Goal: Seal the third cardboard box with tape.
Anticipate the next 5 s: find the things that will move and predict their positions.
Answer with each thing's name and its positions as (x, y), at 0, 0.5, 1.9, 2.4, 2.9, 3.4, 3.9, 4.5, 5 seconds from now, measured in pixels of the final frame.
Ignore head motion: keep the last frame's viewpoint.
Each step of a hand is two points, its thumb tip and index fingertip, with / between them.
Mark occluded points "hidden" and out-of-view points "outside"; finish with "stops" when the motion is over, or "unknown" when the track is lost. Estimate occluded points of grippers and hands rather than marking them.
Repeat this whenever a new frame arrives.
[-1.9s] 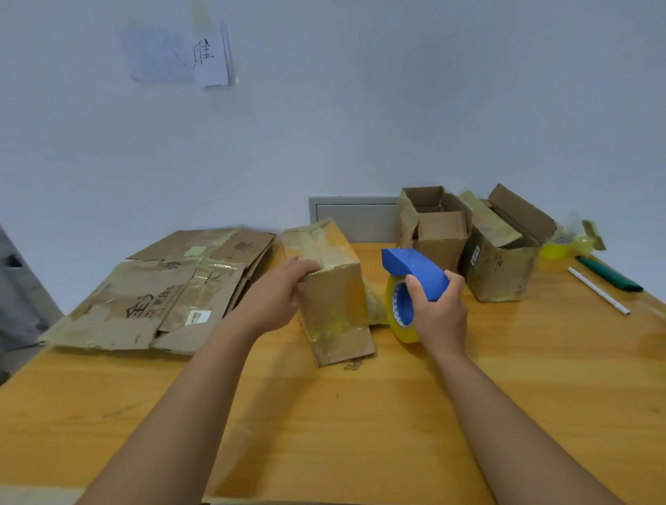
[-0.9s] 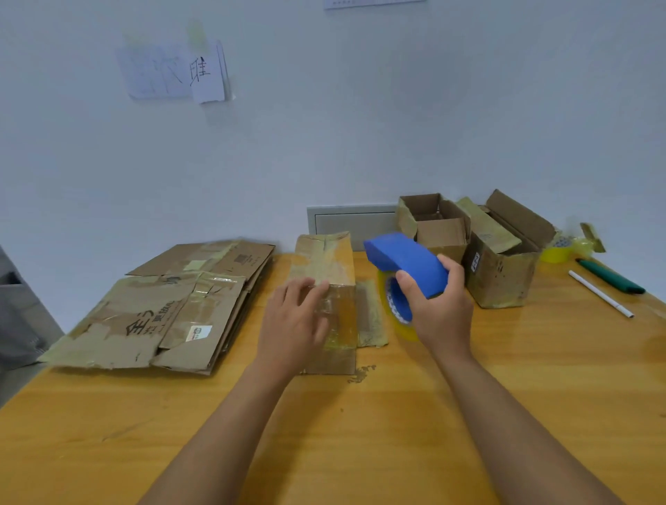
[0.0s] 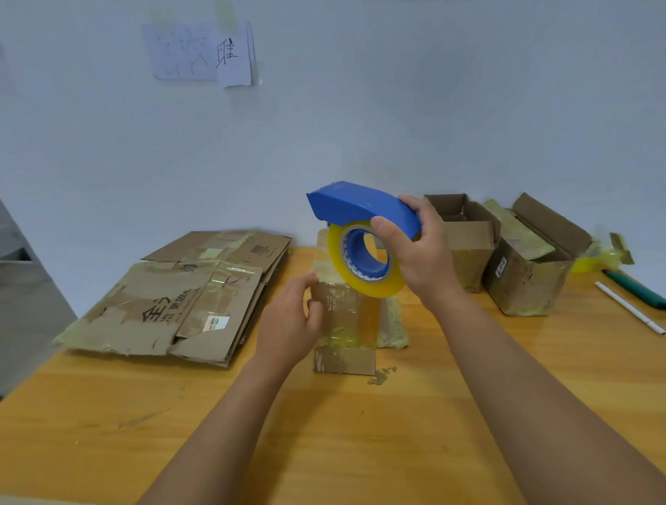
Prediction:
small taped cardboard box: (344, 305) (344, 305) (344, 305) (344, 305) (344, 305) (344, 305) (344, 305) (344, 305) (371, 296)
blue tape dispenser with yellow roll: (366, 234) (366, 235) (377, 338) (390, 376) (427, 274) (425, 256) (431, 276) (435, 285) (426, 294)
left hand: (311, 300)/(317, 280) (312, 303)/(321, 285) (308, 332)/(319, 330) (279, 346)/(286, 351) (274, 253)/(270, 263) (289, 249)/(288, 256) (303, 272)/(302, 277) (309, 270)/(313, 288) (350, 298)/(327, 267)
right hand: (380, 218)/(395, 198) (383, 219)/(395, 198) (393, 333)/(387, 281) (409, 376)/(397, 319) (447, 271)/(437, 218) (434, 242)/(430, 211) (438, 256)/(428, 231) (448, 267)/(436, 242) (439, 273)/(435, 250)

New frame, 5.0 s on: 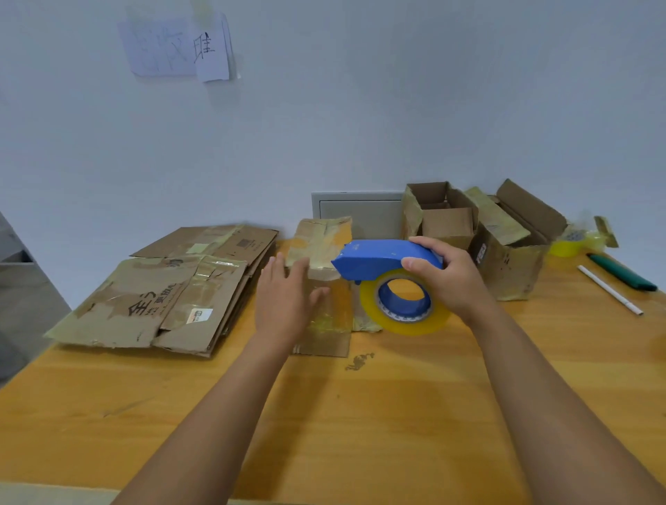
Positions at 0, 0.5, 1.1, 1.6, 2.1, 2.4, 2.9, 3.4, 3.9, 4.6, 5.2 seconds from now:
small taped cardboard box: (325, 281) (320, 257) (344, 266) (341, 263) (339, 262) (330, 258) (321, 259) (326, 263) (323, 263) (318, 261) (324, 256)
blue tape dispenser with yellow roll: (396, 280) (376, 282) (418, 288) (398, 289) (396, 298) stops
left hand: (327, 287)/(304, 257) (330, 291)/(316, 266) (335, 282)/(320, 262) (320, 285)/(323, 256) (344, 262)/(322, 267) (337, 273)/(322, 265) (338, 267)/(328, 261) (340, 260)/(330, 255) (343, 263)/(322, 253) (319, 264)/(316, 255) (315, 261)/(322, 249)
right hand: (406, 259)/(406, 237) (388, 261)/(391, 239) (423, 281)/(415, 246) (381, 265)/(384, 259) (389, 282)/(419, 260) (391, 284)/(421, 265) (397, 290)/(425, 270) stops

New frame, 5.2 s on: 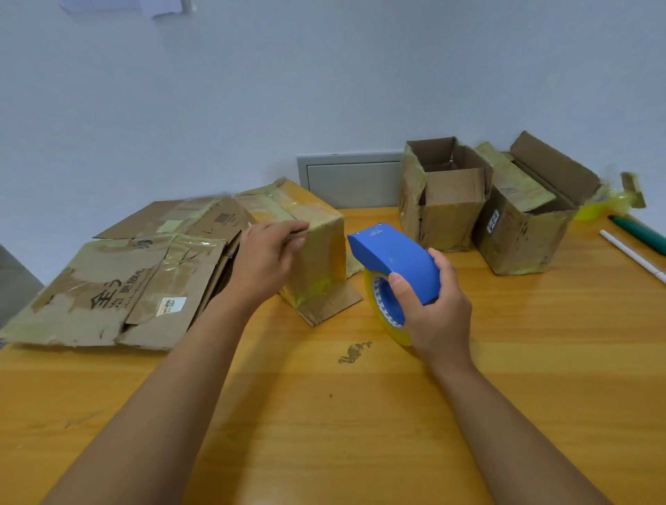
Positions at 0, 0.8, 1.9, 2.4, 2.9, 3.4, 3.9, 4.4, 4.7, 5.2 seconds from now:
small taped cardboard box: (300, 242) (299, 239) (281, 240) (283, 237) (319, 241) (310, 237) (316, 237) (320, 237) (319, 238) (315, 239)
blue tape dispenser with yellow roll: (395, 277) (401, 277) (398, 277) (398, 277) (402, 277) (404, 276) (400, 276) (407, 276) stops
left hand: (299, 239)/(307, 224) (320, 235)/(321, 218) (319, 231)/(319, 217) (318, 238)/(316, 224) (314, 232)/(312, 233) (303, 223)/(303, 227) (331, 222)/(328, 228) (343, 224)/(339, 225) (348, 232)/(337, 224) (341, 251)/(350, 207)
right hand: (398, 275)/(429, 247) (406, 274)/(437, 248) (401, 276)/(432, 250) (401, 275)/(431, 249) (411, 276)/(439, 250) (412, 275)/(440, 249) (407, 277)/(435, 251) (415, 273)/(443, 250) (419, 273)/(446, 250) (421, 270)/(449, 250)

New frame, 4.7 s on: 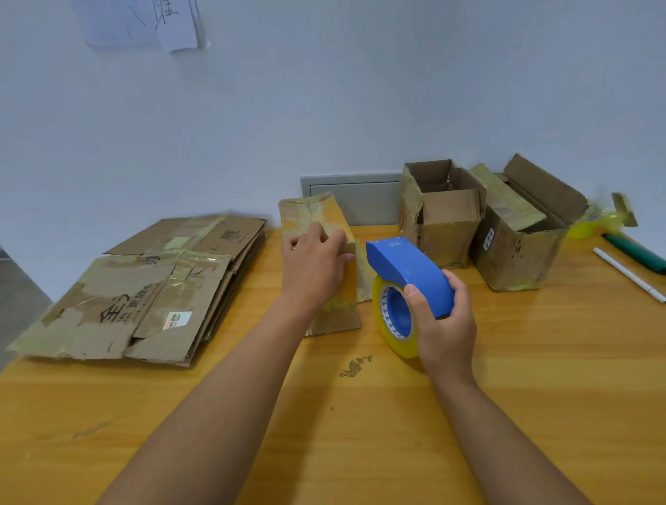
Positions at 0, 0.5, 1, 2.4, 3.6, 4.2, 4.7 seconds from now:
small taped cardboard box: (322, 255) (318, 255) (305, 247) (295, 259) (374, 224) stops
blue tape dispenser with yellow roll: (407, 292) (410, 292) (419, 285) (411, 291) (432, 280) (373, 297) (434, 320)
left hand: (349, 249)/(338, 242) (342, 267)/(351, 226) (295, 269)/(268, 264) (287, 279)/(240, 246) (368, 239)/(342, 216) (243, 280)/(227, 260) (206, 313)/(185, 296)
right hand: (416, 289)/(442, 267) (418, 286)/(445, 267) (430, 282)/(459, 267) (418, 285)/(449, 268) (426, 283)/(458, 266) (367, 318)/(388, 279) (402, 325)/(406, 306)

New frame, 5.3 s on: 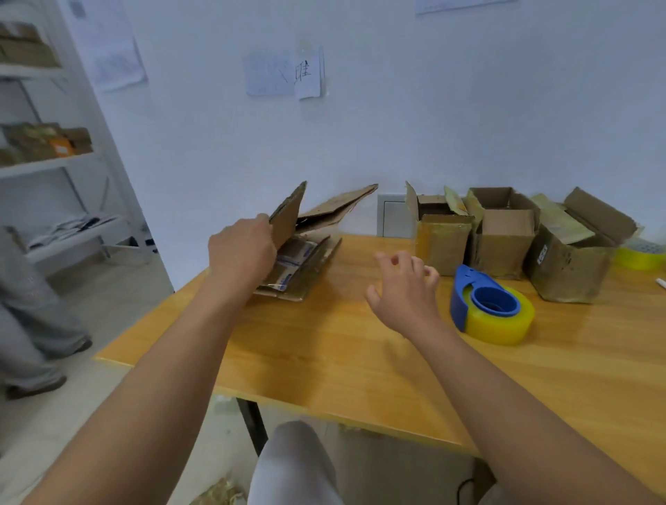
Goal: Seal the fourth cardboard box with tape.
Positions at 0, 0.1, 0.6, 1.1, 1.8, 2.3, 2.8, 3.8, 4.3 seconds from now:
large cardboard box with black Chinese print: (297, 217) (289, 215) (305, 258) (363, 268) (375, 276) (383, 263) (401, 275) (392, 279) (390, 280)
left hand: (260, 229)/(261, 231) (245, 211)/(245, 216) (168, 170)/(173, 173) (257, 218)/(238, 220) (267, 211)/(259, 208) (347, 246)/(312, 208) (361, 235)/(334, 214) (324, 247)/(318, 241) (321, 249)/(291, 233)
right hand: (372, 284)/(377, 258) (365, 274)/(375, 242) (403, 213)/(435, 203) (475, 250)/(514, 248) (465, 240)/(504, 225) (463, 273)/(495, 274) (475, 265)/(487, 258) (475, 250)/(459, 259) (470, 248)/(470, 282)

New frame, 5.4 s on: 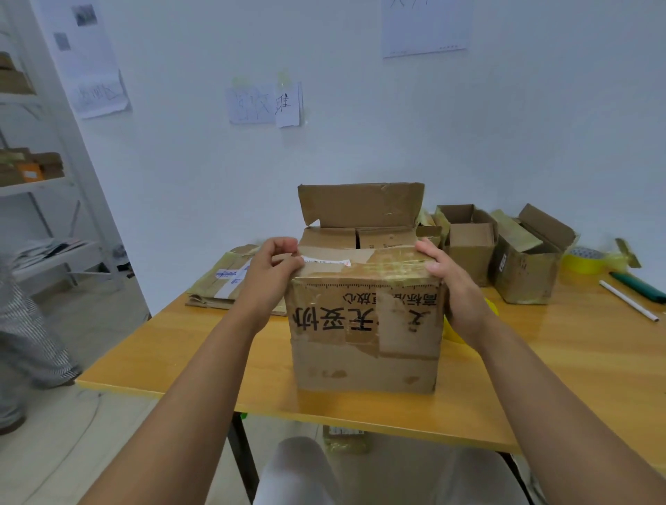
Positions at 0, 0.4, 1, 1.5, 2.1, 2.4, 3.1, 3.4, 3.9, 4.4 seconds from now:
blue tape dispenser with yellow roll: (487, 310) (487, 310) (487, 310) (487, 310) (487, 310) (464, 304) (472, 250) (435, 198) (380, 224) (375, 199)
left hand: (299, 256)/(299, 244) (313, 252)/(296, 213) (333, 239)/(334, 244) (345, 256)/(343, 242) (357, 254)/(361, 242) (357, 254)/(359, 241) (357, 254)/(357, 239) (358, 254)/(354, 236) (330, 225)/(331, 214) (300, 183)/(326, 200)
right hand: (425, 263)/(410, 240) (421, 268)/(404, 245) (420, 269)/(406, 247) (376, 262)/(380, 242) (449, 240)/(438, 242) (434, 324)/(452, 313) (456, 269)/(474, 263) (430, 220)/(449, 207) (390, 245)/(402, 229) (405, 184)/(408, 187)

